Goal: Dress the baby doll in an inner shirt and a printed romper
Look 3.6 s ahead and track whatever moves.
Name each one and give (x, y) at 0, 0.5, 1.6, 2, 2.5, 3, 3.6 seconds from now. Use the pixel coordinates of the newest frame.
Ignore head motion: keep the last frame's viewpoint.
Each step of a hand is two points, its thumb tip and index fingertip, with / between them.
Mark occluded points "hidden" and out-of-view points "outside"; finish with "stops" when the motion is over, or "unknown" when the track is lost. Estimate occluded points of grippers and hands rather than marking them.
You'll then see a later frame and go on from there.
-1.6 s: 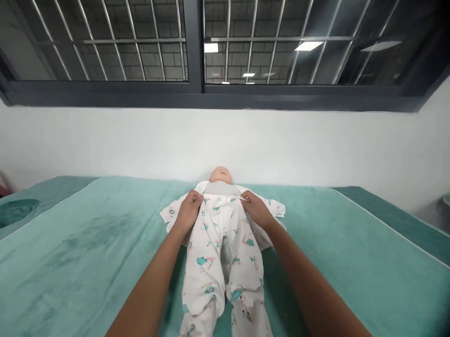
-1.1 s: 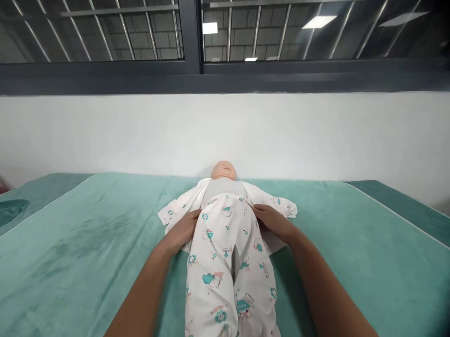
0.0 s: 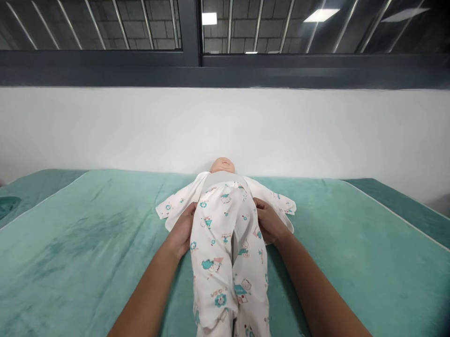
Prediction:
printed baby pants: (228, 247) (223, 249) (227, 252) (227, 245) (223, 240) (224, 239) (225, 251)
left hand: (208, 210)/(209, 204) (204, 208)/(206, 204) (198, 193)/(198, 197) (200, 190)/(202, 193) (202, 187)/(203, 192) (198, 183)/(198, 186) (200, 210)/(203, 206)
right hand: (246, 211)/(253, 213) (246, 213)/(247, 210) (247, 193)/(250, 199) (243, 189)/(247, 195) (235, 184)/(238, 190) (237, 178)/(241, 184) (249, 197)/(248, 197)

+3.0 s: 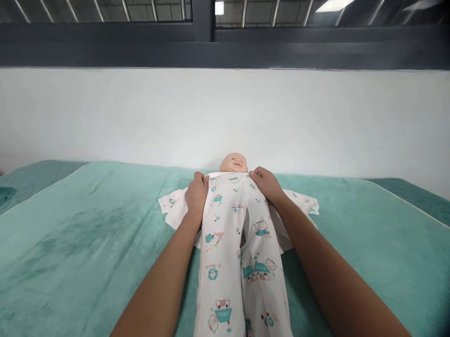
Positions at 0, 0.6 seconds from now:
printed baby pants: (236, 242) (239, 257)
left hand: (207, 178)/(206, 182) (210, 209)/(212, 203)
right hand: (250, 173)/(255, 180) (266, 195)/(264, 195)

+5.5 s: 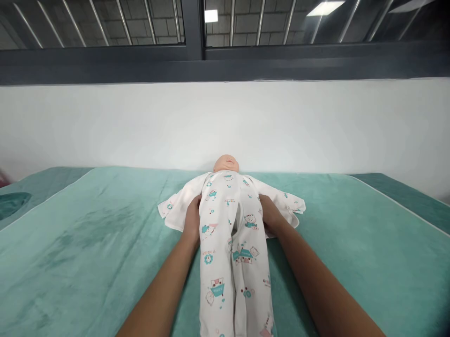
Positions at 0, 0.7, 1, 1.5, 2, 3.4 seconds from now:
printed baby pants: (231, 243) (232, 247) (232, 248) (228, 245) (229, 246) (232, 261)
baby doll: (226, 165) (226, 166) (226, 166) (221, 179) (214, 186) (226, 169)
left hand: (209, 200)/(211, 194) (206, 195)/(213, 188) (206, 197)/(210, 188) (191, 241)/(199, 227) outside/(209, 312) (182, 214)/(172, 210)
right hand: (249, 202)/(248, 206) (251, 188)/(249, 191) (253, 186)/(250, 188) (233, 314)/(231, 316) outside (264, 237)/(252, 234)

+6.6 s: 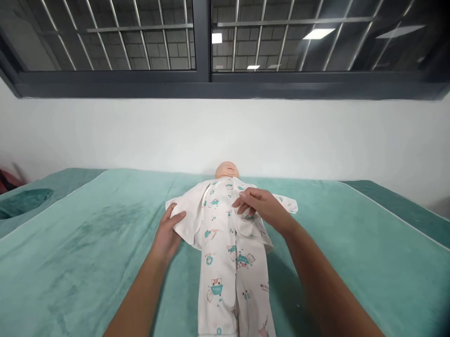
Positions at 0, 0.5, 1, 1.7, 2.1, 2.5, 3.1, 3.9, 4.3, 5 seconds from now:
left hand: (187, 212)/(185, 205) (232, 219)/(224, 223) (231, 228)/(227, 245) (209, 210)/(215, 214) (225, 232)/(234, 231) (226, 241)/(238, 244) (228, 240)/(238, 242) (231, 179)/(232, 182) (230, 176)/(232, 178) (231, 178)/(229, 178)
right hand: (242, 196)/(243, 209) (243, 198)/(239, 199) (214, 192)/(224, 193) (237, 181)/(238, 184) (232, 185)/(238, 188) (235, 181)/(237, 188) (232, 179)/(230, 182) (236, 178)/(232, 179) (236, 177)/(232, 178) (231, 180)/(231, 179)

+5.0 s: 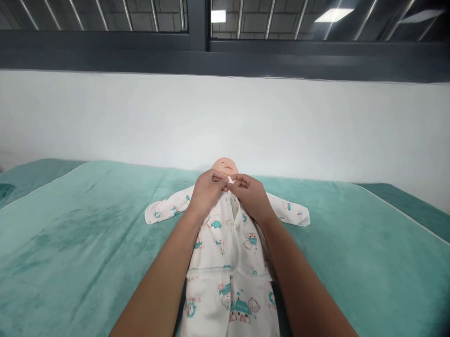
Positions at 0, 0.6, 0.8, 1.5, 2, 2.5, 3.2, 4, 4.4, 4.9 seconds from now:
left hand: (229, 181)/(227, 180) (228, 184)/(227, 177) (227, 183)/(227, 178) (222, 182)/(229, 178) (218, 205)/(227, 202) (225, 204)/(226, 205) (222, 200)/(224, 202) (225, 202)/(226, 209) (225, 198)/(223, 211) (224, 199)/(217, 213)
right hand: (229, 184)/(229, 182) (234, 180)/(232, 182) (232, 184)/(231, 181) (234, 183)/(234, 186) (230, 211)/(238, 214) (232, 204)/(232, 206) (235, 204)/(233, 205) (235, 204)/(231, 203) (230, 208)/(224, 209) (229, 212)/(223, 213)

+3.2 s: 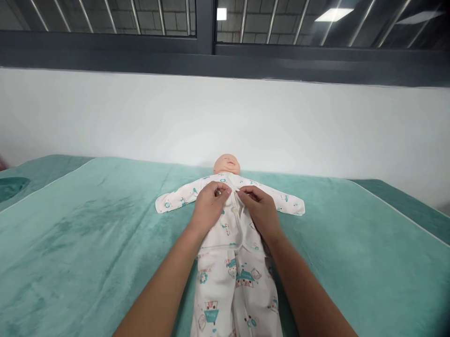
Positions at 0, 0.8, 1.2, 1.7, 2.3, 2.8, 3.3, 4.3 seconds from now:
left hand: (229, 190)/(230, 192) (231, 191)/(232, 198) (232, 188)/(229, 199) (230, 189)/(224, 201) (228, 193)/(234, 190) (236, 213)/(235, 216) (238, 213)/(236, 215) (243, 211)/(239, 215)
right hand: (240, 193)/(238, 194) (240, 193)/(236, 193) (237, 196)/(231, 197) (235, 199)/(229, 201) (241, 193)/(239, 196) (244, 224)/(253, 226) (242, 210)/(252, 224) (246, 209)/(246, 227)

